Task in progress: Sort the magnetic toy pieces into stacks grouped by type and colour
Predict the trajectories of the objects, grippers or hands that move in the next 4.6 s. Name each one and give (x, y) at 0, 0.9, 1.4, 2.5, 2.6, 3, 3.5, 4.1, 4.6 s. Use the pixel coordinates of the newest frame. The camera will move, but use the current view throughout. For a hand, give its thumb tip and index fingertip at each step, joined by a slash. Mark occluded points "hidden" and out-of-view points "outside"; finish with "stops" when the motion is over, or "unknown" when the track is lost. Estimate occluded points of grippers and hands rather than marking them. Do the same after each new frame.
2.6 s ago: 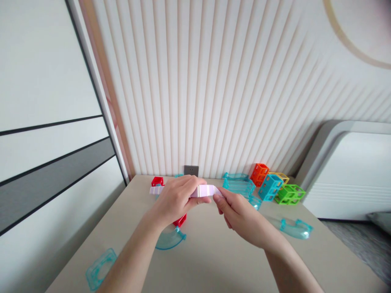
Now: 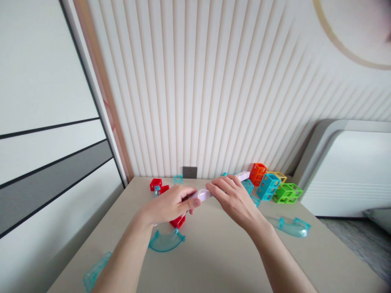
lilac and white snake puzzle: (202, 195) (201, 192) (206, 208) (302, 269) (300, 266) (285, 249) (285, 248) (290, 247) (290, 247)
red magnetic cube: (178, 221) (178, 221) (178, 221) (178, 221) (178, 221) (178, 221) (178, 221) (178, 221) (185, 215)
left hand: (205, 199)/(196, 209) (190, 186)/(197, 187) (191, 181)/(200, 181) (234, 265)/(247, 261) (234, 260)/(242, 258) (229, 243)/(234, 241) (225, 244)/(229, 243) (216, 237)/(221, 236) (185, 216)/(191, 212)
right hand: (214, 191)/(206, 188) (205, 201)/(208, 197) (209, 221)/(207, 214) (345, 286)/(308, 261) (339, 280)/(307, 257) (312, 257)/(295, 242) (314, 257)/(295, 240) (269, 256)/(254, 243) (177, 222)/(176, 213)

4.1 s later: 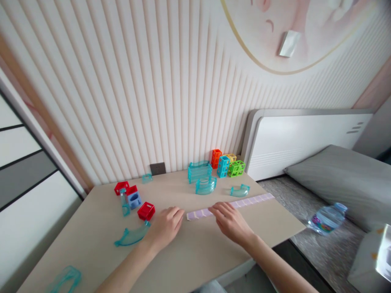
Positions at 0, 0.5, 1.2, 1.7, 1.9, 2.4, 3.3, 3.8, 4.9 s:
red magnetic cube: (146, 212) (152, 206) (160, 197) (160, 196) (153, 200) (134, 207) (147, 204) (152, 205) (146, 205)
clear teal curved track piece: (133, 237) (133, 237) (133, 237) (133, 237) (133, 237) (147, 224) (166, 193) (166, 193) (151, 203)
left hand: (180, 215)/(185, 213) (149, 206)/(156, 201) (156, 206)/(151, 191) (158, 208)/(152, 189) (152, 205)/(149, 194) (138, 208)/(136, 200) (153, 200)/(148, 197) (157, 206)/(154, 197) (152, 205)/(146, 191)
right hand: (218, 215)/(208, 210) (145, 214)/(144, 207) (159, 197)/(162, 188) (164, 193)/(164, 186) (160, 198)/(158, 190) (147, 236)/(144, 220) (170, 185)/(167, 190) (173, 186)/(172, 183) (156, 207)/(149, 196)

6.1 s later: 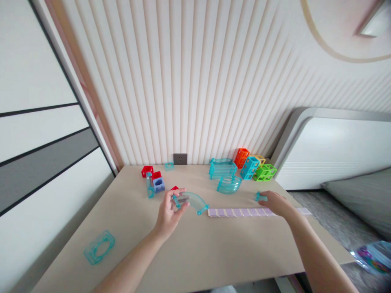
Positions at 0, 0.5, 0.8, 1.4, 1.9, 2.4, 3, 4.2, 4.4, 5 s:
clear teal curved track piece: (192, 199) (193, 201) (194, 218) (184, 219) (174, 224) (177, 225) (184, 218) (183, 209) (181, 207) (180, 204)
clear teal curved track piece: (263, 197) (264, 188) (212, 192) (181, 203) (172, 215) (171, 216) (181, 205) (184, 204) (181, 203) (180, 200)
left hand: (186, 203)/(177, 198) (186, 203)/(179, 200) (190, 216)/(184, 209) (182, 215)/(185, 206) (180, 218)/(184, 198) (177, 211)/(182, 199) (167, 202)/(171, 202) (178, 213)/(175, 199) (176, 211)/(175, 198) (174, 209)/(173, 196)
right hand: (260, 201)/(259, 197) (262, 192)/(260, 187) (215, 197)/(211, 188) (182, 211)/(175, 202) (175, 231)/(166, 224) (178, 229)/(170, 219) (184, 210)/(180, 202) (189, 208)/(184, 196) (188, 213)/(180, 200) (191, 210)/(186, 194)

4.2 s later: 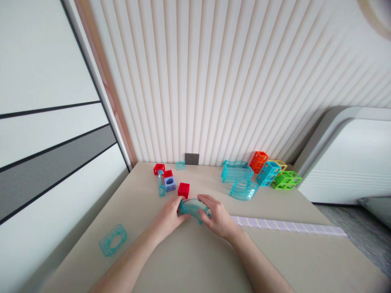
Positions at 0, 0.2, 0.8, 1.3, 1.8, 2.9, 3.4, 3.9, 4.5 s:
clear teal curved track piece: (195, 212) (192, 210) (191, 206) (191, 205) (192, 206) (186, 212) stops
clear teal curved track piece: (195, 207) (192, 206) (191, 202) (191, 201) (192, 202) (186, 208) stops
clear teal curved track piece: (161, 184) (161, 184) (161, 184) (161, 184) (161, 184) (160, 181) (158, 180) (159, 180) (180, 208)
red magnetic cube: (159, 168) (159, 168) (159, 168) (159, 168) (159, 168) (159, 168) (153, 173) (155, 177) (155, 177)
left hand: (188, 214)/(186, 199) (187, 213)/(186, 199) (185, 210)/(184, 196) (183, 209)/(181, 194) (181, 198)/(179, 187) (163, 188)/(164, 188) (160, 179)/(160, 180) (151, 178)/(157, 175) (174, 204)/(170, 210)
right hand: (200, 211)/(195, 198) (199, 216)/(191, 202) (202, 213)/(198, 196) (201, 211)/(200, 194) (202, 212)/(199, 196) (196, 217)/(194, 203) (196, 217)/(194, 202) (197, 217)/(194, 202) (200, 208)/(199, 190)

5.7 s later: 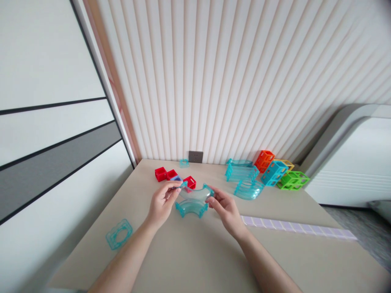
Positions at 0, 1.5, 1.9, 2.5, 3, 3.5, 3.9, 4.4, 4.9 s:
clear teal curved track piece: (198, 194) (192, 193) (194, 199) stops
left hand: (179, 189)/(180, 186) (185, 197)/(188, 185) (189, 205)/(192, 188) (188, 210)/(191, 195) (189, 210)/(188, 193) (187, 211)/(184, 193) (187, 211)/(187, 199) (186, 212)/(181, 201) (186, 212)/(176, 208)
right hand: (211, 197)/(206, 186) (209, 203)/(210, 191) (201, 208)/(200, 193) stops

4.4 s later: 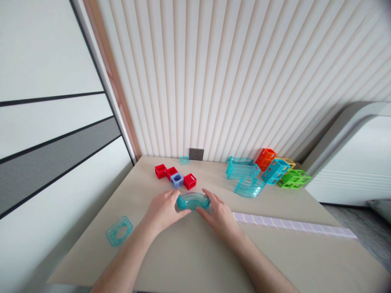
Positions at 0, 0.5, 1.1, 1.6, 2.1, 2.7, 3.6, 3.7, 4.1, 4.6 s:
left hand: (187, 209)/(181, 199) (187, 209)/(176, 205) stops

